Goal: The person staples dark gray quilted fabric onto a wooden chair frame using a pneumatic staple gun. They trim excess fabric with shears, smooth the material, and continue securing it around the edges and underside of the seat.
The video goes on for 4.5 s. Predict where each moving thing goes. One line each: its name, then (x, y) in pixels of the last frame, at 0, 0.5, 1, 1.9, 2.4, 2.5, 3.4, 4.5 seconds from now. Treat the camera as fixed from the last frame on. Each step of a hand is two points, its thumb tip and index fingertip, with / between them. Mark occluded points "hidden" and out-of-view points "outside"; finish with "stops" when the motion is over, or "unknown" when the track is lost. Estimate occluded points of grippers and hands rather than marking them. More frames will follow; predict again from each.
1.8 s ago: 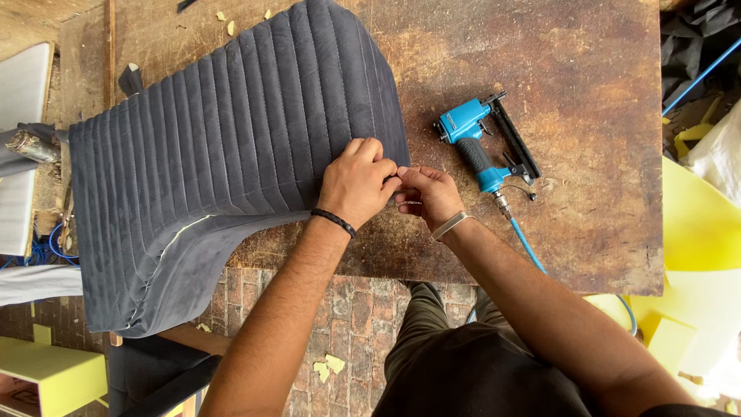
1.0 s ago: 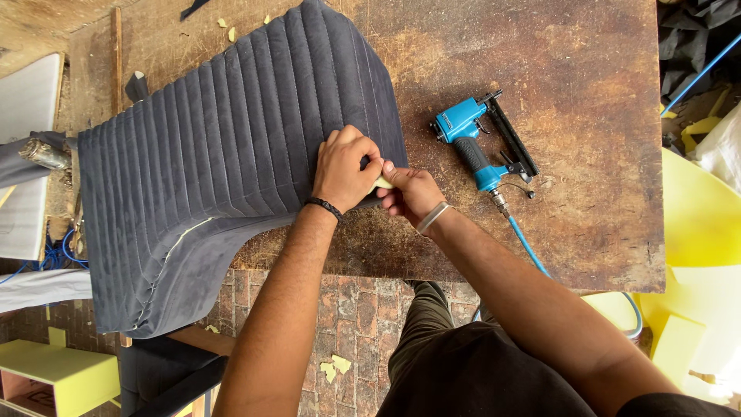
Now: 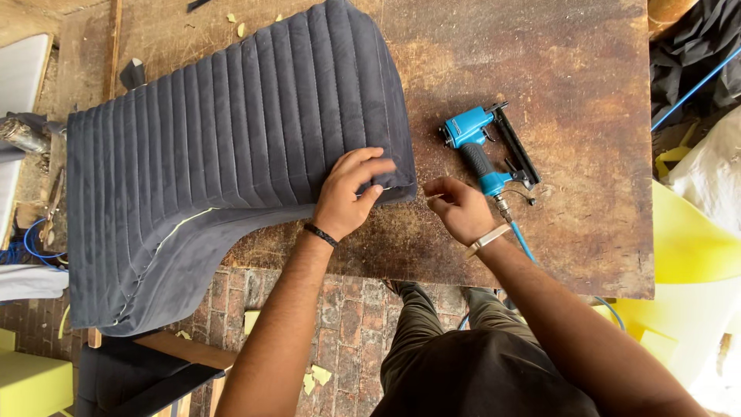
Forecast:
blue pneumatic staple gun: (487, 146) (487, 146) (487, 146) (479, 171) (427, 213) (427, 210) (554, 208) (553, 184)
small yellow foam scrap: (462, 208) (479, 202) stops
left hand: (384, 185)/(393, 164) (375, 177)/(385, 145) (400, 164)/(388, 118) (389, 173)/(399, 125) (384, 167)/(398, 118) (382, 166)/(399, 116) (388, 196)/(390, 181) (412, 176)/(417, 126)
right hand: (438, 199)/(429, 186) (393, 183)/(396, 179) (388, 190)/(391, 186) (485, 200)/(488, 163) (446, 225)/(419, 187) (449, 226)/(422, 185) (469, 204)/(485, 189) (523, 215)/(573, 168)

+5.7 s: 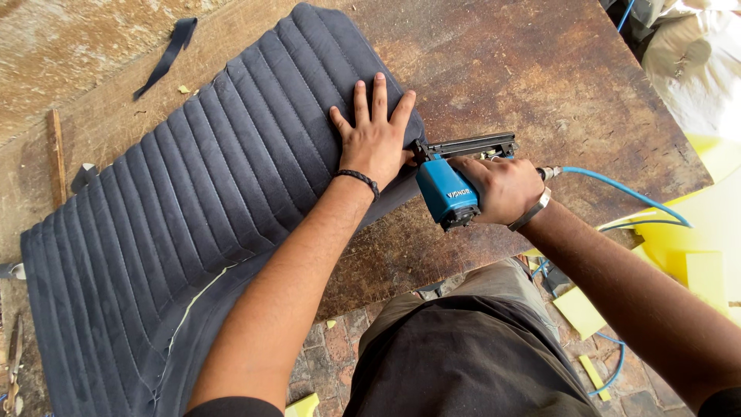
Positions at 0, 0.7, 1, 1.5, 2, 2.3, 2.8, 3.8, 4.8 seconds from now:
blue pneumatic staple gun: (461, 181) (454, 182) (448, 175) (448, 179) (494, 201) (521, 164) hidden hidden (471, 194)
gray quilted upholstered chair panel: (211, 208) (211, 208) (214, 212) (215, 211) (198, 242) (229, 239) (234, 257) (184, 272) (195, 309)
left hand: (408, 150)/(411, 91) (398, 159)/(412, 92) (383, 165)/(390, 96) (374, 171)/(390, 102) (383, 188)/(377, 134) (375, 224)/(347, 179) (336, 282)/(296, 267) (154, 326)/(138, 319) (157, 324)/(142, 321)
right hand: (459, 208)/(453, 159) (458, 203)/(446, 162) (454, 189)/(445, 159) (451, 194)/(446, 167) (502, 223)/(492, 180) (527, 185)/(520, 145) (398, 185)/(388, 175) (162, 309)/(144, 273) (206, 365)/(187, 346)

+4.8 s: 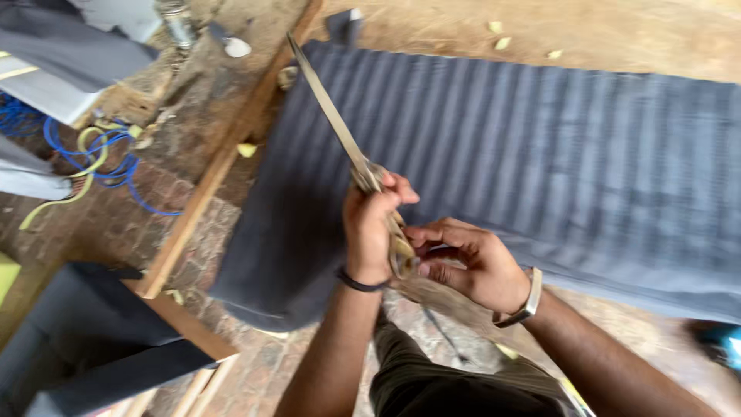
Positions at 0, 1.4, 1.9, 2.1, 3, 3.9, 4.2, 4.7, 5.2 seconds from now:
brass-handled shears: (361, 168) outside (737, 259) (739, 254) (668, 242) (607, 227) (578, 221) (564, 209) (602, 214)
thin foam-backed gray fabric strip: hidden hidden hidden hidden (602, 236) (606, 236) (598, 234) (566, 235) (517, 247)
left hand: (392, 190)/(385, 175) (613, 255)/(607, 255) (616, 243)/(615, 252) (613, 243)/(616, 251) (638, 251)/(640, 257) (671, 286)/(663, 285) (661, 294)/(645, 293) (615, 299)/(606, 294) (471, 178)/(464, 179)
right hand: (424, 272)/(409, 236) outside outside outside (715, 285)/(740, 268) (641, 257)/(656, 249) (609, 252)/(632, 246) (597, 236)/(613, 235) (633, 239)/(654, 237)

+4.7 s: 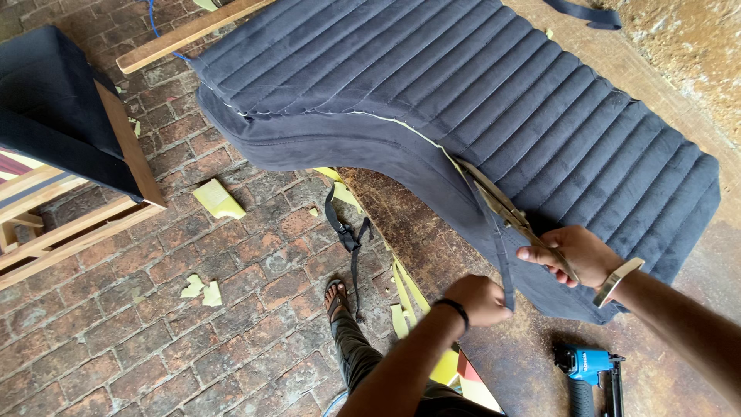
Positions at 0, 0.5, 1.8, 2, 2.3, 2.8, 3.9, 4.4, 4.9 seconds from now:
blue pneumatic staple gun: (591, 378) (591, 378) (591, 378) (591, 378) (591, 378) (591, 378) (591, 378) outside (634, 414)
gray quilted upholstered chair panel: (452, 133) (452, 133) (452, 133) (452, 133) (452, 133) (452, 133) (475, 154) (492, 147) (505, 163)
brass-handled shears: (513, 217) (536, 239) (533, 233) (525, 236) (503, 211) (510, 217) (541, 173) (574, 165) (574, 165)
thin foam-backed gray fabric strip: (500, 255) (461, 235) (458, 241) (456, 244) (450, 233) (447, 241) (453, 275) stops
left hand: (507, 316)/(502, 313) (461, 164)/(455, 163) (471, 190)/(456, 183) (462, 188)/(457, 184) (458, 190)/(454, 186) (455, 198)/(451, 195) (541, 213)/(572, 179) (585, 230)/(623, 217) (573, 293)/(634, 289)
right hand: (523, 256)/(534, 268) (546, 274)/(560, 288) (547, 265)/(552, 273) (538, 272)/(545, 282) (509, 245)/(525, 261) (514, 249)/(533, 265) (628, 385)/(643, 394) (528, 406)/(570, 415) (558, 381)/(552, 376)

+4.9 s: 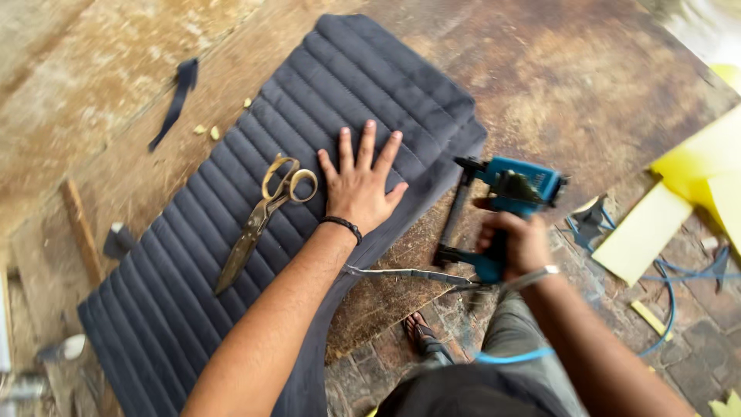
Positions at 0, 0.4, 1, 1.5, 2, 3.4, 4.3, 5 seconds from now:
blue pneumatic staple gun: (500, 208) (477, 211) (458, 225) (420, 248) (385, 275) (395, 261) (462, 274) (469, 217)
gray quilted upholstered chair panel: (284, 220) (294, 204) stops
thin foam-backed gray fabric strip: (411, 273) (411, 273) (411, 273) (411, 273) (411, 273) (411, 273) (378, 301) (404, 288)
left hand: (401, 190)/(394, 137) (409, 189)/(406, 134) (403, 205)/(406, 136) (376, 212)/(387, 151) (337, 231)/(347, 182) (327, 216)/(343, 173) (405, 253)/(413, 241) (404, 177)/(396, 115)
right hand: (490, 217)/(488, 213) (456, 213)/(450, 204) (439, 229)/(433, 222) (408, 246)/(408, 238) (372, 269)/(372, 260) (385, 262)/(382, 260) (452, 264)/(437, 262) (450, 214)/(436, 208)

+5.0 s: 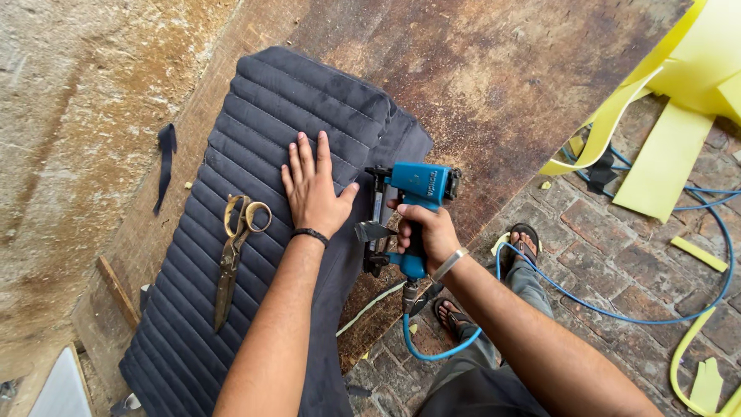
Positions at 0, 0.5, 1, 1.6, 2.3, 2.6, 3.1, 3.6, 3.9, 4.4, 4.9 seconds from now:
blue pneumatic staple gun: (411, 208) (416, 212) (402, 205) (407, 207) (458, 133) (477, 121) (484, 123) stops
left hand: (354, 186)/(320, 134) (359, 167)/(321, 126) (347, 187)/(325, 134) (343, 184)/(330, 138) (357, 197)/(354, 184) (335, 202)/(323, 185) (329, 198)/(299, 178) (341, 202)/(300, 178) (336, 203)/(305, 178) (325, 266)/(313, 255) (289, 334)/(289, 336)
right hand: (402, 208)/(390, 206) (406, 211)/(394, 207) (397, 207)/(383, 204) (401, 206)/(387, 209) (457, 162)/(473, 153) (471, 145)/(459, 109) (352, 189)/(350, 182) (348, 192)/(356, 186) (371, 210)/(371, 203) (339, 203)/(330, 206) (331, 215)/(322, 218)

